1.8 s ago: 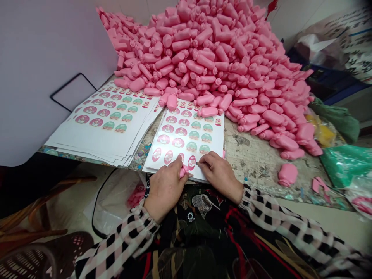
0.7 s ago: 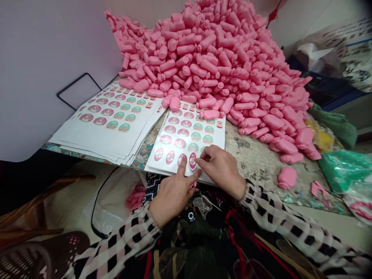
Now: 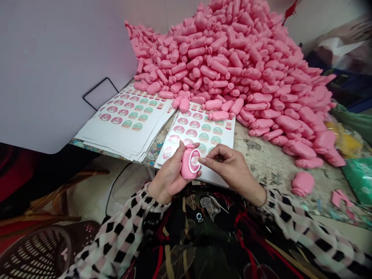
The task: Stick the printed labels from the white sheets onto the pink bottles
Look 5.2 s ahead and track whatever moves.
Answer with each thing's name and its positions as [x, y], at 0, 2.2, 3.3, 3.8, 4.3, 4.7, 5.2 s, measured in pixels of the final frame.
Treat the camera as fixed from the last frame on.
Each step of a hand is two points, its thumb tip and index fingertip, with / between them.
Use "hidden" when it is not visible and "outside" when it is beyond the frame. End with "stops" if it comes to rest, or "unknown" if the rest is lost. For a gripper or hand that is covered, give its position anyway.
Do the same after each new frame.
pink plastic bottle: [303, 184] [288, 176] [174, 175] [188, 180] stops
pink oval label: [189, 159] [189, 159] [189, 159] [189, 159] [189, 159] [189, 160] [195, 152]
small metal label-lifting tool: [201, 160] hidden [194, 154] [196, 157] [196, 159] [194, 158] [200, 151]
right hand: [202, 160]/[209, 162] [279, 171]/[285, 166] [196, 158]/[191, 155] [199, 157]/[199, 159] [198, 159]/[197, 162] [194, 157]/[197, 160] [198, 149]/[204, 153]

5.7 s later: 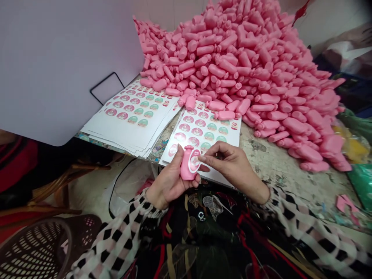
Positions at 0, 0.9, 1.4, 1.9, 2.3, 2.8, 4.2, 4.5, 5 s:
pink plastic bottle: [189, 164] [194, 165] [192, 172] hidden hidden hidden hidden hidden hidden
pink plastic bottle: [264, 133] [264, 133] [264, 133] [266, 126] [266, 128] [184, 182] [186, 176] stops
pink oval label: [195, 161] [195, 165] [191, 172] hidden hidden hidden hidden hidden hidden
small metal label-lifting tool: [202, 158] [207, 160] [214, 159] [208, 159] [203, 159] [197, 159] [190, 153] stops
left hand: [182, 147]/[201, 154] [206, 167]/[205, 156] [201, 167]/[202, 170] [139, 191]/[136, 182] [164, 181]/[166, 176] [199, 182]/[197, 176] [182, 176]/[191, 161] stops
right hand: [202, 157]/[209, 160] [209, 158]/[211, 161] [207, 165]/[208, 153] [261, 128]/[265, 121] [259, 131]/[261, 127] [197, 161]/[194, 159] [193, 152]/[192, 154] [192, 154]/[191, 157] [187, 151]/[192, 154]

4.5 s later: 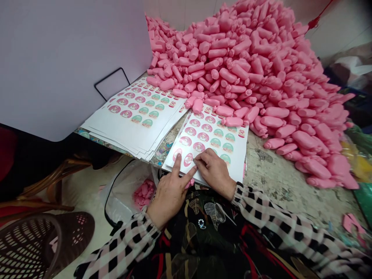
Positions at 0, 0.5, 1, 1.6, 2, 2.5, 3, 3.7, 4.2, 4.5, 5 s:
pink plastic bottle: [189, 183] [190, 183] [187, 188] [191, 174] [193, 173] [195, 178] [175, 185] [208, 171] [211, 167] [215, 166] [217, 164]
pink oval label: [188, 160] [189, 160] [197, 153] [194, 171] [194, 172] [194, 175] [171, 187] [205, 171] [209, 168] [213, 167] [215, 165]
small metal label-lifting tool: [195, 160] [193, 158] [203, 152] [202, 170] [202, 170] [215, 161] [229, 157] [222, 165] [223, 163] [224, 162] [225, 159]
left hand: [187, 182]/[197, 167] [187, 183]/[197, 165] [188, 187]/[195, 169] [185, 151]/[201, 156] [187, 149]/[203, 154] [207, 185]/[204, 169] [184, 178]/[186, 184] [214, 181]/[212, 171] [220, 178]/[214, 168] [224, 176]/[218, 166] [225, 172]/[219, 164]
right hand: [198, 161]/[196, 163] [193, 157]/[197, 161] [202, 151]/[208, 154] [201, 170]/[206, 172] [200, 171]/[204, 173] [206, 170]/[209, 163] [223, 161]/[223, 160] [220, 168]/[216, 169] [221, 164]/[219, 167] [221, 164]/[223, 167] [226, 161]/[227, 164]

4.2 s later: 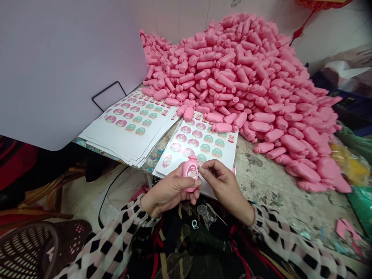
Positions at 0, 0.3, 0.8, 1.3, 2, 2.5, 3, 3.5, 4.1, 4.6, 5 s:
pink plastic bottle: [191, 174] [194, 173] [197, 171] [197, 169] [196, 173] [197, 178] [193, 178] hidden hidden hidden hidden
pink plastic bottle: [222, 128] [222, 128] [222, 128] [222, 128] [222, 128] [222, 128] [222, 128] [222, 128] [184, 154] [160, 183] [172, 181]
pink oval label: [192, 174] [196, 173] [199, 171] [199, 170] [199, 175] [199, 179] [193, 179] hidden hidden hidden hidden
small metal label-lifting tool: [205, 169] [206, 167] [208, 165] [209, 163] [210, 166] [209, 169] [221, 149] [230, 134] [205, 148] [181, 161] [175, 158]
left hand: [201, 183]/[198, 173] [205, 182]/[202, 172] [207, 177]/[204, 170] [207, 179]/[201, 167] [206, 181]/[201, 171] [207, 186]/[205, 175] [205, 176]/[203, 173] unknown
right hand: [202, 170]/[202, 172] [203, 170]/[206, 173] [209, 166]/[210, 169] [200, 166]/[204, 164] [204, 168]/[206, 171] [204, 170]/[205, 173] [200, 170]/[202, 165] [228, 137]/[224, 131] [186, 153]/[187, 148] [183, 163]/[181, 162] [177, 158]/[179, 160]

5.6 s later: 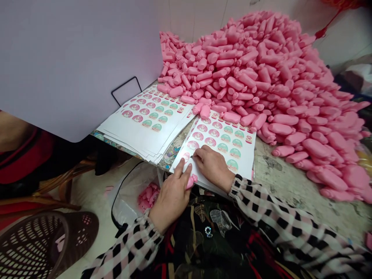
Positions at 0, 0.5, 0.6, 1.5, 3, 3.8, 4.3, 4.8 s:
pink plastic bottle: [191, 181] [191, 182] [191, 183] [191, 183] [198, 176] hidden hidden hidden
pink plastic bottle: hidden hidden hidden hidden hidden [281, 128] [238, 145] [205, 175]
pink oval label: [185, 157] [186, 158] [186, 158] [188, 150] [198, 175] hidden hidden hidden
small metal label-lifting tool: [193, 157] [192, 159] [192, 159] [193, 147] [223, 161] hidden hidden hidden
left hand: [188, 183]/[193, 166] [190, 183]/[195, 164] [190, 183]/[195, 163] [189, 184]/[194, 165] [211, 181]/[206, 168] unknown
right hand: [196, 156]/[196, 159] [194, 159]/[194, 162] [194, 159]/[193, 162] [191, 148]/[198, 149] [213, 166]/[215, 165] [282, 134]/[279, 127] [246, 148]/[242, 143] [216, 177]/[211, 175]

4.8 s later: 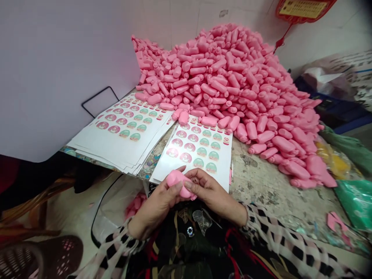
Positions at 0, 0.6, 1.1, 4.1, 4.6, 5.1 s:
pink plastic bottle: [179, 184] [142, 206] [160, 200] hidden [81, 148] [78, 154]
white sheet of printed labels: [193, 157] [193, 157] [193, 158] hidden [124, 126] [123, 130]
small metal label-lifting tool: hidden [189, 179] [182, 184] hidden hidden [226, 143]
left hand: [182, 182]/[185, 168] [158, 195]/[157, 189] [176, 193]/[177, 194] unknown
right hand: [186, 185]/[185, 182] [193, 179]/[191, 180] [186, 183]/[185, 184] [228, 149]/[227, 149] [229, 148]/[227, 149] [222, 142]/[223, 141]

